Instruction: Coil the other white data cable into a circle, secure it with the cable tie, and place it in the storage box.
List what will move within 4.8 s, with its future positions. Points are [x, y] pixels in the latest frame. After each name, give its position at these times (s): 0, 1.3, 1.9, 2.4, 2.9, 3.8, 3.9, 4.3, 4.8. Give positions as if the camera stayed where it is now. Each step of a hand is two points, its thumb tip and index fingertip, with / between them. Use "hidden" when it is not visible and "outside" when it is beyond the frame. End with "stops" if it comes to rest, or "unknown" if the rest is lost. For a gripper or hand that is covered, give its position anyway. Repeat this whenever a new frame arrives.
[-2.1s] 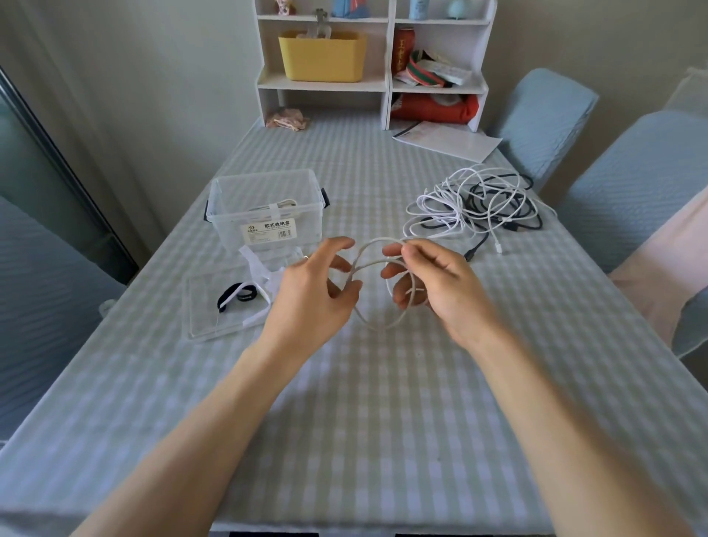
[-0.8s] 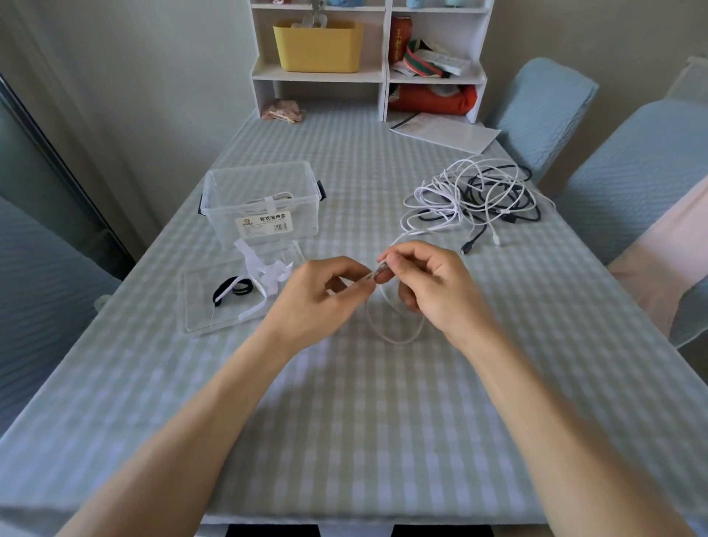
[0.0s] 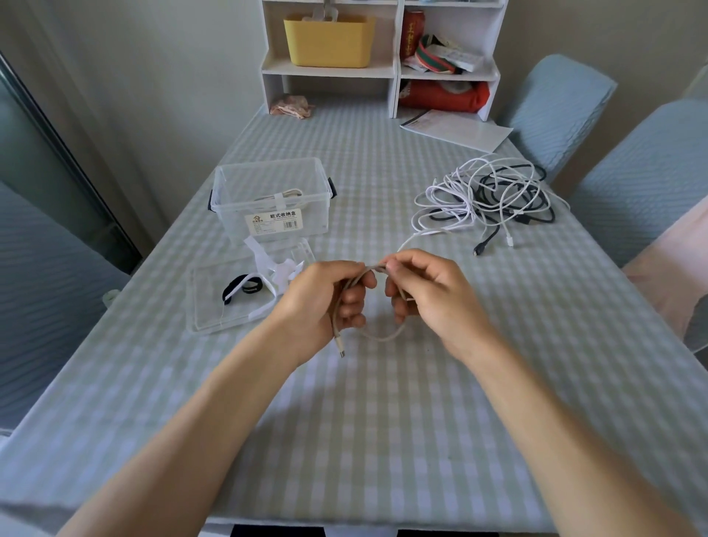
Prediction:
white data cable: [370, 301] [352, 287] [339, 272] [339, 241] [354, 242] [362, 264] [362, 269] [374, 273] [372, 286]
left hand: [363, 269]/[370, 288] [337, 258]/[351, 271] [338, 226]/[350, 243] [311, 224]/[307, 213] [314, 232]/[325, 212] [347, 229]/[348, 238] [346, 234]/[347, 244] [360, 236]/[369, 246] [348, 250]/[365, 234]
right hand: [388, 262]/[376, 270] [374, 275]/[371, 301] [393, 258]/[387, 287] [369, 271]/[359, 294] [372, 259]/[360, 250] [390, 257]/[369, 256] [391, 255]/[368, 254] [390, 251]/[370, 253] [387, 253]/[368, 269]

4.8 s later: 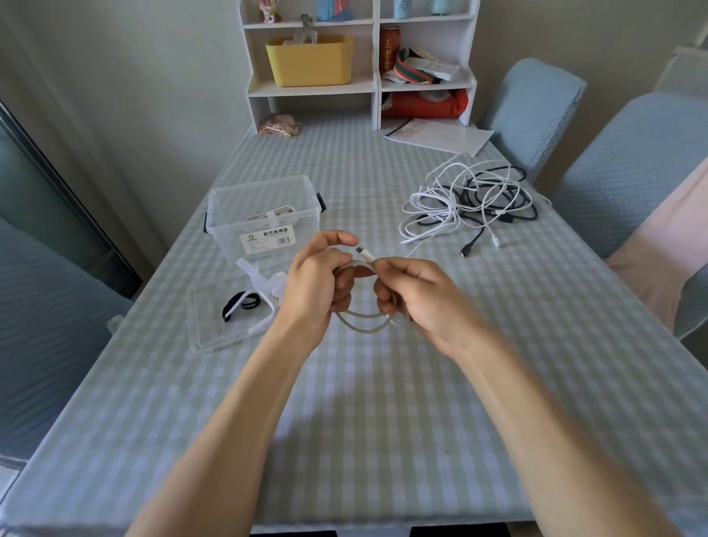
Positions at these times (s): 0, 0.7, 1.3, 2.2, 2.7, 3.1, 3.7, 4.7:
white data cable: [364, 295] [421, 254] [399, 266] [380, 282] [355, 275] [353, 282] [345, 274] [323, 247]
left hand: [339, 263]/[353, 246] [403, 316]/[411, 304] [389, 259]/[390, 271] [360, 255]/[363, 262] [332, 240]/[331, 265] [347, 237]/[351, 257] [338, 227]/[332, 235] [305, 217]/[285, 219]
right hand: [376, 262]/[358, 279] [447, 234]/[434, 228] [416, 244]/[401, 254] [394, 258]/[380, 277] [367, 250]/[364, 275] [353, 238]/[357, 266] [348, 237]/[346, 265] [374, 254]/[365, 268]

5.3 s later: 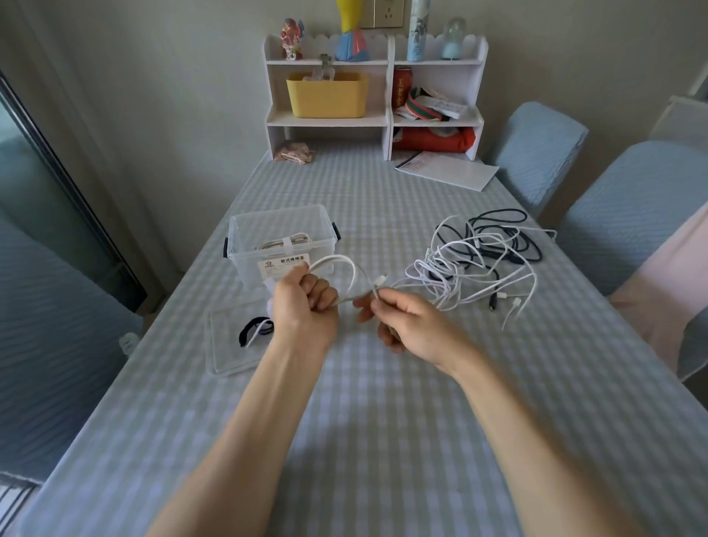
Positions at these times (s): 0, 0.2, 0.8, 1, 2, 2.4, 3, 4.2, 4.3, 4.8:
white data cable: [336, 279] [352, 279] [370, 294] [369, 296] [368, 306] [396, 323] [367, 335] [317, 299] [330, 305] [367, 316]
tangled bunch of white cables: [465, 269] [465, 269] [465, 269] [465, 269] [465, 269] [465, 269] [465, 269] [426, 298] [425, 298] [437, 299]
left hand: [312, 271]/[300, 279] [323, 273]/[317, 277] [363, 259]/[363, 270] [360, 267]/[358, 273] [361, 279]/[362, 278] [382, 284]/[387, 299] [365, 289]/[366, 305] [298, 257]/[301, 272] [324, 261]/[323, 276] [379, 293]/[386, 290]
right hand: [371, 301]/[356, 310] [377, 281]/[355, 286] [394, 274]/[375, 291] [396, 269]/[371, 290] [386, 280]/[369, 304] [406, 295]/[403, 325] [386, 315]/[384, 331] [431, 265]/[426, 265] [430, 267]/[427, 270] [404, 297]/[397, 310]

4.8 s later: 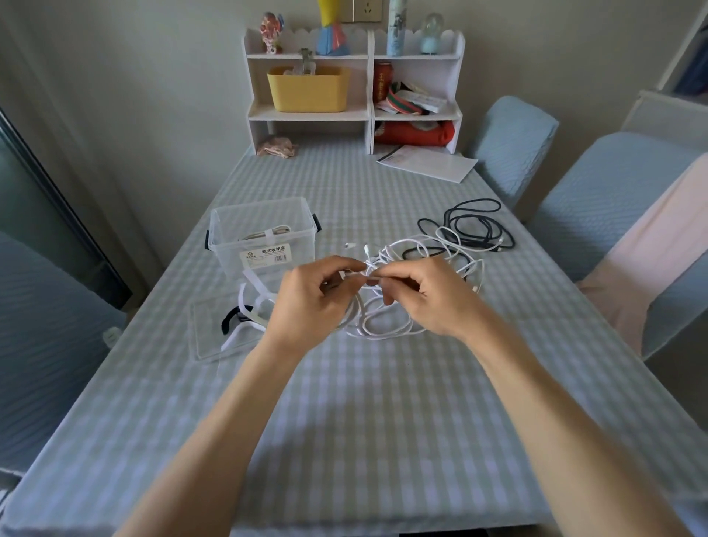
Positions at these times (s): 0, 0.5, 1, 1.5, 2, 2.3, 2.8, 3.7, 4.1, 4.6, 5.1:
white data cable: [345, 299] [287, 272] [323, 291] [351, 301] [336, 303] [330, 303] [333, 295] [340, 308] [346, 301] [340, 301] [339, 302]
tangled bunch of white cables: [412, 281] [415, 276] [416, 230] stops
left hand: [356, 277]/[363, 274] [268, 231]/[275, 234] [309, 253]/[317, 257] [344, 263]/[352, 265] [328, 262]/[337, 267] [315, 263]/[324, 268] [312, 260]/[316, 263] [328, 274]/[324, 289] [329, 267]/[328, 274] [320, 271]/[316, 273] [319, 268]/[316, 272]
right hand: [380, 280]/[374, 293] [392, 290]/[407, 304] [412, 242]/[416, 241] [448, 270]/[430, 228] [359, 278]/[354, 267] [337, 299]/[341, 294] [344, 284]/[340, 290] [353, 281]/[350, 305] [360, 271]/[359, 300] [358, 270]/[354, 295] [353, 275]/[351, 297]

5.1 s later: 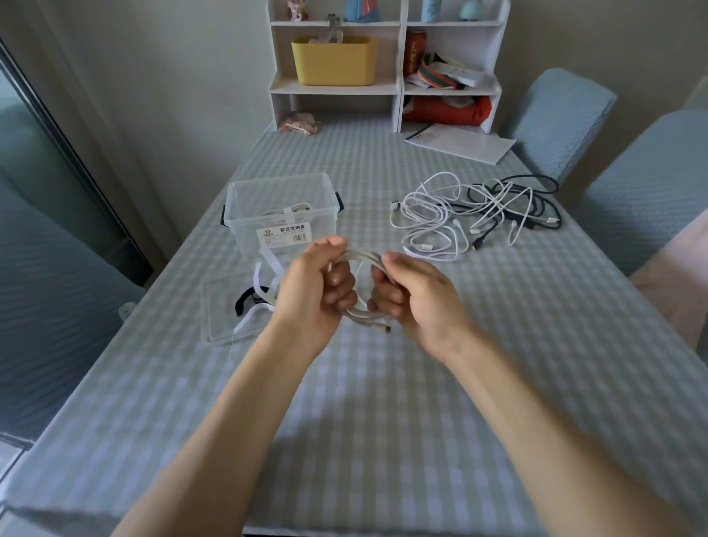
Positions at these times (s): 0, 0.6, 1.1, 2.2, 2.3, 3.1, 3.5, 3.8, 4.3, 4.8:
white data cable: [362, 287] [333, 268] [329, 264] [351, 289] [351, 288] [371, 293] [377, 309] [374, 291] [369, 282] [366, 291]
left hand: [341, 249]/[337, 253] [312, 236]/[288, 246] [302, 243]/[284, 264] [339, 251]/[338, 251] [339, 250]/[339, 249] [357, 253]/[338, 260] [384, 257]/[387, 268] [352, 247]/[360, 257] [350, 245]/[348, 256] [349, 256]/[355, 259]
right hand: [378, 258]/[376, 282] [389, 272]/[369, 282] [363, 279]/[343, 287] [373, 270]/[356, 282] [376, 269]/[358, 280] [383, 262]/[359, 278] [378, 271]/[378, 301] [384, 264]/[378, 284] [388, 249]/[395, 285] [383, 255]/[384, 292]

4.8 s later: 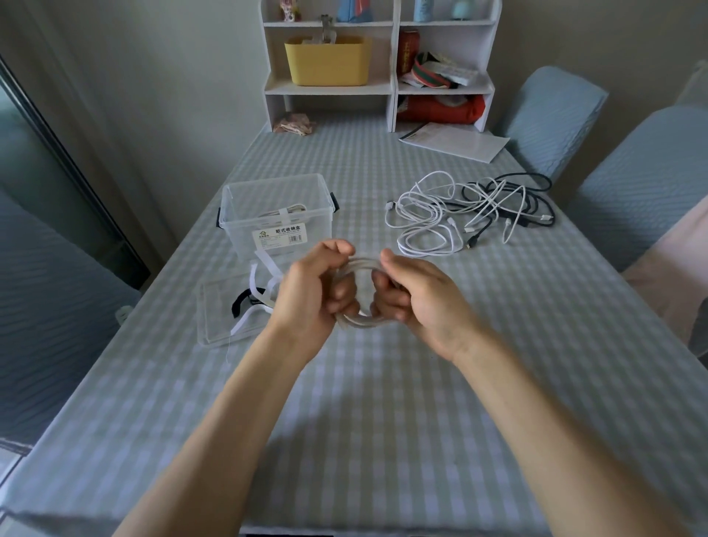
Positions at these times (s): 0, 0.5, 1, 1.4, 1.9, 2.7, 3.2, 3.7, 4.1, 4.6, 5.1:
white data cable: [362, 291] [371, 304] [329, 268] [331, 265] [367, 277] [368, 289] [390, 299] [347, 285] [347, 286] [335, 283] [341, 292]
left hand: [345, 256]/[350, 259] [368, 257]/[361, 267] [306, 234]/[292, 251] [302, 243]/[296, 268] [333, 248]/[347, 255] [348, 257]/[344, 261] [383, 254]/[404, 274] [333, 239]/[332, 262] [329, 235]/[335, 263] [330, 236]/[329, 252] [350, 249]/[342, 259]
right hand: [378, 255]/[380, 291] [377, 255]/[375, 290] [383, 277]/[363, 282] [353, 271]/[334, 283] [386, 248]/[372, 269] [377, 250]/[362, 279] [389, 258]/[386, 275] [368, 271]/[351, 286] [355, 281]/[369, 311] [376, 276]/[375, 287] [362, 302]/[359, 299]

